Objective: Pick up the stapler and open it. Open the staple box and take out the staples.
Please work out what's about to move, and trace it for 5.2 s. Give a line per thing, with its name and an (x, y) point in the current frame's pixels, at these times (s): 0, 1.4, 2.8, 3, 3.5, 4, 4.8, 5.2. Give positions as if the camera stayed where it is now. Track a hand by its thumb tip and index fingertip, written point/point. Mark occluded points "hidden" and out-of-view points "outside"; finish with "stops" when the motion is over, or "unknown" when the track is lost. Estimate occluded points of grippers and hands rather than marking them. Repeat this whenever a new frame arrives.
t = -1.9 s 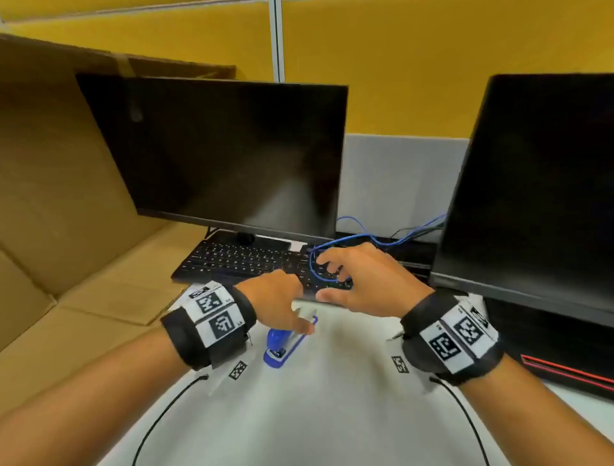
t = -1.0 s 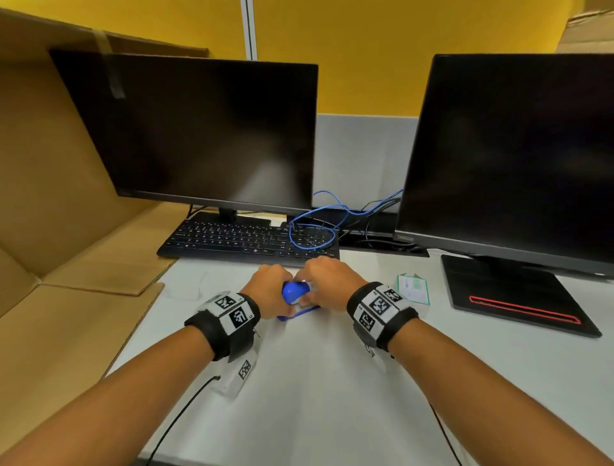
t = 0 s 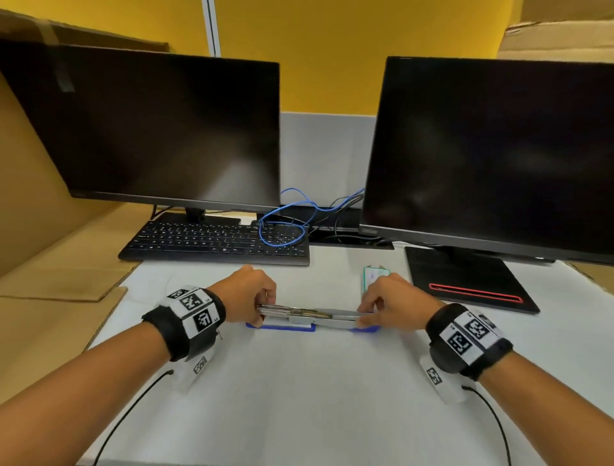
blue stapler: (312, 318) (314, 339) stops
small green and white staple box: (373, 279) (292, 294) (285, 310) stops
strip of metal staples: hidden hidden hidden hidden hidden (281, 285) (287, 271) (289, 276)
left hand: (261, 323)/(271, 308) (306, 315)/(307, 260) (285, 309)/(271, 286) (286, 308)/(273, 282) (288, 307)/(276, 266) (288, 307)/(276, 268) (282, 271)/(281, 273) (281, 272)/(284, 274)
right hand: (355, 322)/(360, 320) (289, 297)/(303, 284) (286, 293)/(286, 299) (288, 294)/(285, 297) (292, 290)/(284, 291) (291, 288)/(285, 284) (293, 269)/(290, 265) (292, 271)/(292, 271)

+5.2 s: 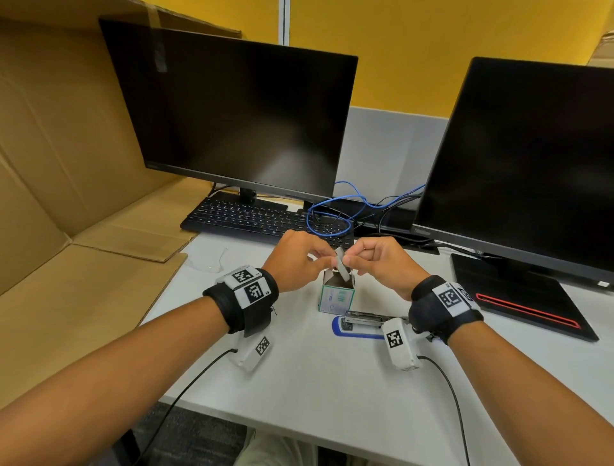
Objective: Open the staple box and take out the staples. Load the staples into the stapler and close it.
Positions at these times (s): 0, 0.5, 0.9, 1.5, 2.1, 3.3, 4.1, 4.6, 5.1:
blue stapler: (361, 325) (361, 325) (361, 325) (361, 325) (361, 325) (375, 333) stops
small green and white staple box: (337, 294) (337, 294) (337, 294) (338, 297) (327, 276) (330, 264) stops
strip of metal staples: (342, 263) (343, 261) (351, 250) (349, 265) (354, 283) (355, 314) (362, 317) stops
left hand: (336, 259)/(337, 261) (340, 264)/(342, 266) (349, 272)/(347, 269) (335, 285)/(331, 266) (326, 269)/(322, 261) (357, 327)/(350, 315) (357, 323)/(354, 318) (347, 319)/(349, 319) (348, 321)/(350, 320)
right hand: (345, 259)/(344, 260) (345, 266)/(342, 249) (351, 260)/(348, 248) (352, 276)/(354, 273) (355, 292)/(352, 284) (359, 319)/(354, 313) (370, 318)/(366, 317) (384, 326)/(385, 324) (375, 310)/(386, 321)

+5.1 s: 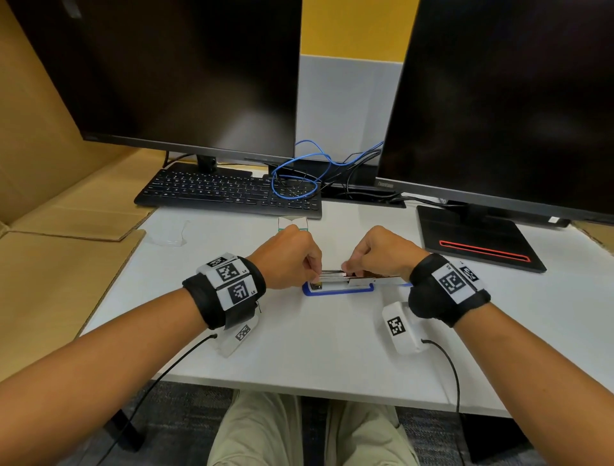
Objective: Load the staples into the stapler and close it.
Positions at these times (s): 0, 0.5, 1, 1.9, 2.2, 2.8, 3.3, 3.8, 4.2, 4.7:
left hand: (315, 278)/(317, 277) (315, 276)/(316, 277) (314, 276)/(314, 274) (320, 269)/(321, 269) (322, 269)/(327, 270) (318, 285)/(316, 275) (317, 272)/(319, 272) (315, 273)/(320, 268) (324, 280)/(331, 274) (312, 274)/(318, 274)
right hand: (341, 265)/(352, 274) (335, 269)/(352, 266) (341, 272)/(355, 276) (333, 260)/(346, 269) (334, 258)/(346, 268) (340, 270)/(337, 268) (340, 272)/(338, 269) (336, 280)/(333, 277) (362, 282)/(362, 266) (393, 285)/(389, 272)

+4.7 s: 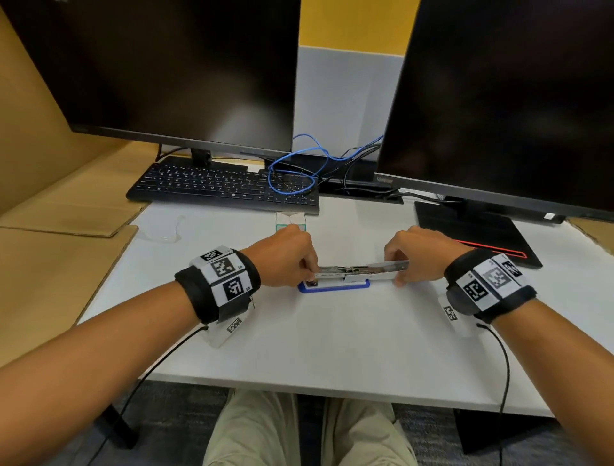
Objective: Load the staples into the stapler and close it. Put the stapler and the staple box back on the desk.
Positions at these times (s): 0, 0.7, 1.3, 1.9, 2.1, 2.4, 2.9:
blue stapler: (347, 276) (339, 268) (333, 271) (356, 249) (372, 241) (376, 237) (355, 240)
small green and white staple box: (291, 221) (291, 221) (291, 221) (281, 231) (257, 227) (249, 227) (285, 232)
left hand: (311, 271)/(317, 270) (312, 271)/(315, 258) (321, 273)/(317, 251) (273, 229)/(278, 219) (250, 227)/(254, 214) (241, 227)/(245, 204) (280, 232)/(282, 213)
right hand: (392, 282)/(388, 268) (345, 268)/(347, 241) (334, 273)/(329, 248) (364, 246)/(359, 232) (382, 238)/(377, 227) (385, 235)/(382, 225) (348, 238)/(354, 208)

